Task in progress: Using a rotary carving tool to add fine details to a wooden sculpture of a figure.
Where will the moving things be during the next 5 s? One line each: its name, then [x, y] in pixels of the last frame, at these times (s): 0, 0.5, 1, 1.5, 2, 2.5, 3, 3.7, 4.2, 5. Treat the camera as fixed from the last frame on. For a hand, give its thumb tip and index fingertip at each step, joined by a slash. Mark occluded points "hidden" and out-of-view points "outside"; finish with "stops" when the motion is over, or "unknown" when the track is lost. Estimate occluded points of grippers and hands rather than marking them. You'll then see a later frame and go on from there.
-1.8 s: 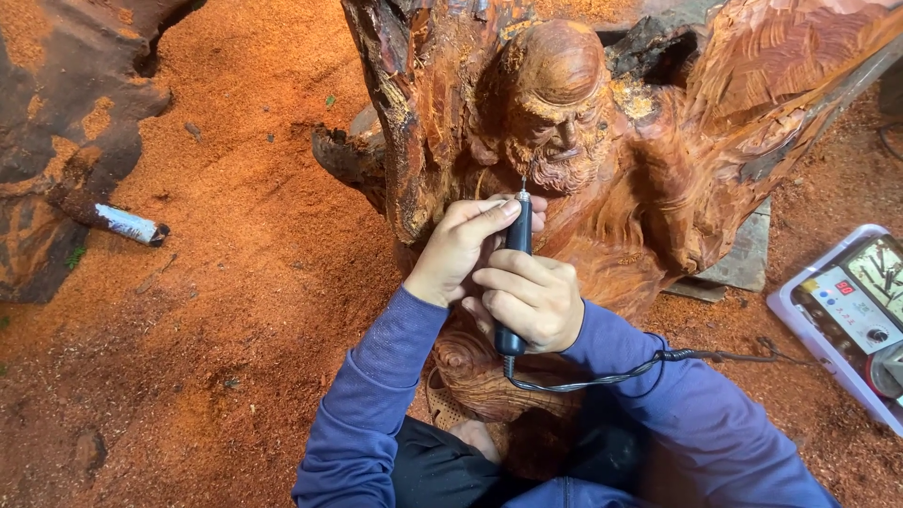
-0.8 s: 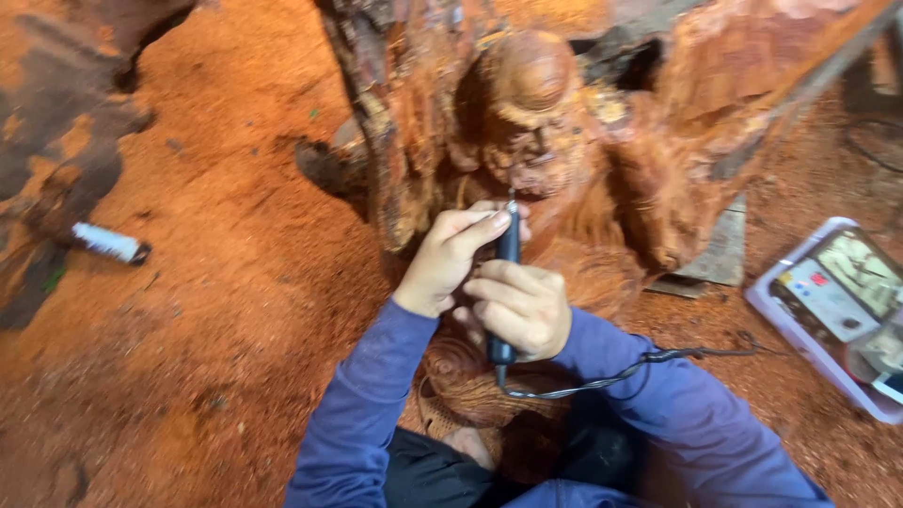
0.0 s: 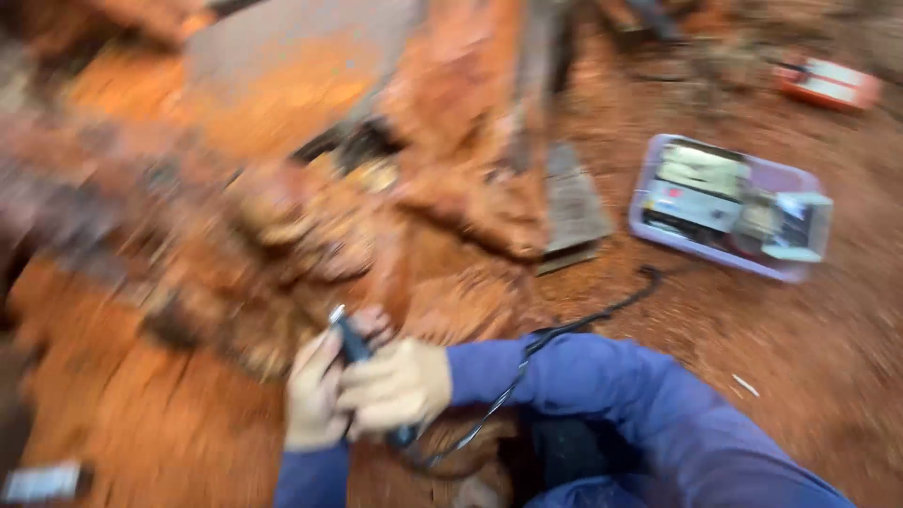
black rotary carving tool: [374, 378] [369, 359] [370, 357] [376, 359] [378, 356] [377, 356] [381, 356] [379, 360] stops
left hand: [337, 334]/[369, 319] [332, 305]/[369, 303] [336, 304]/[373, 305] [341, 306]/[378, 306] [343, 303]/[378, 301] [342, 303]/[377, 302] [346, 299]/[379, 298] [351, 306]/[378, 292] [344, 301]/[375, 298] [346, 318]/[380, 299]
right hand: [360, 437]/[363, 421] [343, 406]/[362, 396] [345, 396]/[364, 391] [357, 400]/[372, 394] [357, 396]/[372, 391] [354, 397]/[372, 391] [357, 396]/[373, 391] [349, 408]/[369, 398] [345, 403]/[366, 397] [373, 407]/[361, 400]

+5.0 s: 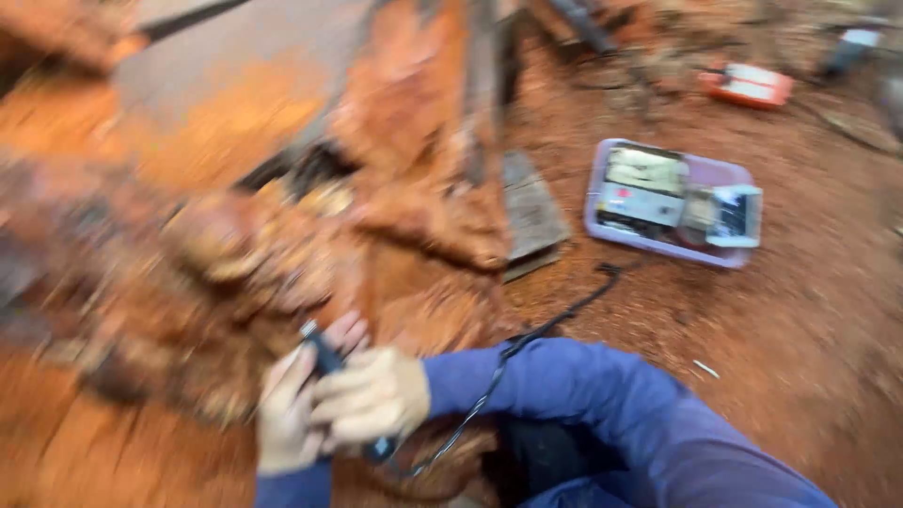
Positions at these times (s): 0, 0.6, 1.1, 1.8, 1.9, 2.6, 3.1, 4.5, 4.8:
black rotary carving tool: [347, 395] [351, 388] [356, 388] [358, 389] [359, 390] [367, 393] [362, 386] [371, 385] [374, 382]
left hand: [311, 351]/[346, 326] [311, 337]/[347, 323] [315, 334]/[350, 326] [317, 338]/[349, 330] [319, 336]/[351, 328] [329, 339]/[358, 327] [327, 339]/[355, 320] [330, 333]/[358, 320] [338, 331]/[362, 319]
right hand: [347, 443]/[335, 437] [332, 435]/[352, 424] [336, 431]/[354, 422] [340, 431]/[355, 424] [338, 432]/[356, 426] [345, 437]/[364, 429] [345, 444]/[360, 424] [349, 430]/[367, 422] [351, 426]/[372, 419]

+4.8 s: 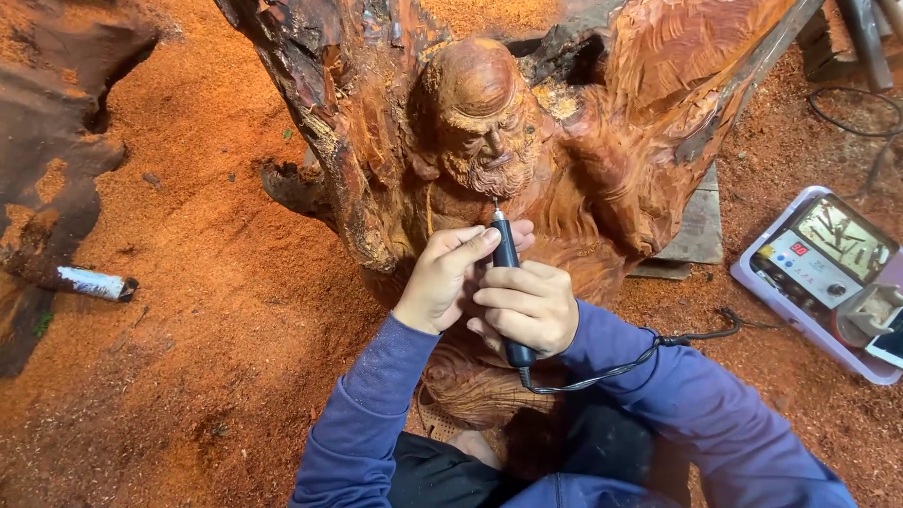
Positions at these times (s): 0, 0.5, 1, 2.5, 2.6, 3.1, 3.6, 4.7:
black rotary carving tool: [509, 291] [512, 293] [517, 293] [453, 268] stops
left hand: [501, 228]/[521, 229] [501, 228]/[524, 234] [507, 229]/[527, 235] [444, 199]/[484, 213] [445, 202]/[483, 216] stops
right hand: [475, 317]/[490, 321] [480, 320]/[494, 322] [482, 318]/[497, 323] [408, 290]/[427, 296] stops

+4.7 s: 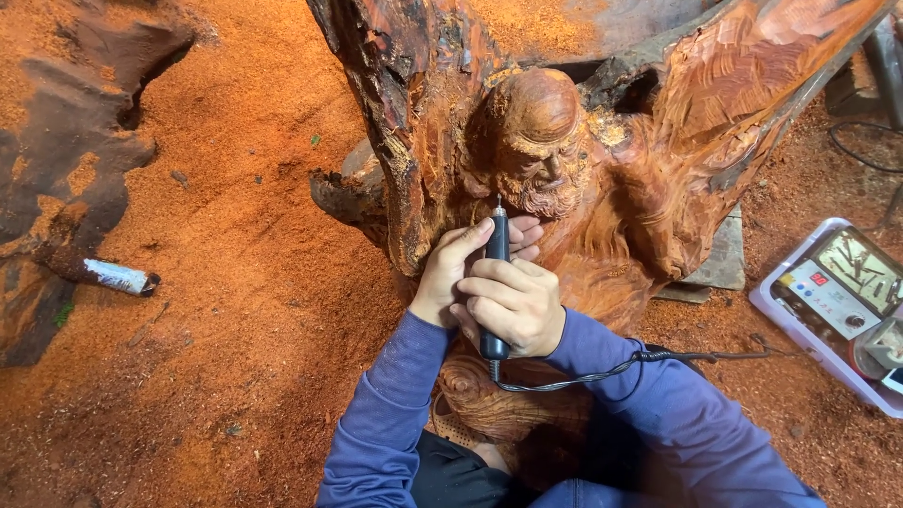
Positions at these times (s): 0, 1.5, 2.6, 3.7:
black rotary carving tool: [497, 285] [502, 293] [514, 296] [526, 296]
left hand: [493, 218]/[523, 238] [499, 226]/[529, 246] [511, 229]/[538, 247] [517, 230]/[542, 244]
right hand: [459, 305]/[472, 311] [467, 307]/[478, 316] [477, 313]/[492, 320] [492, 319]/[502, 322]

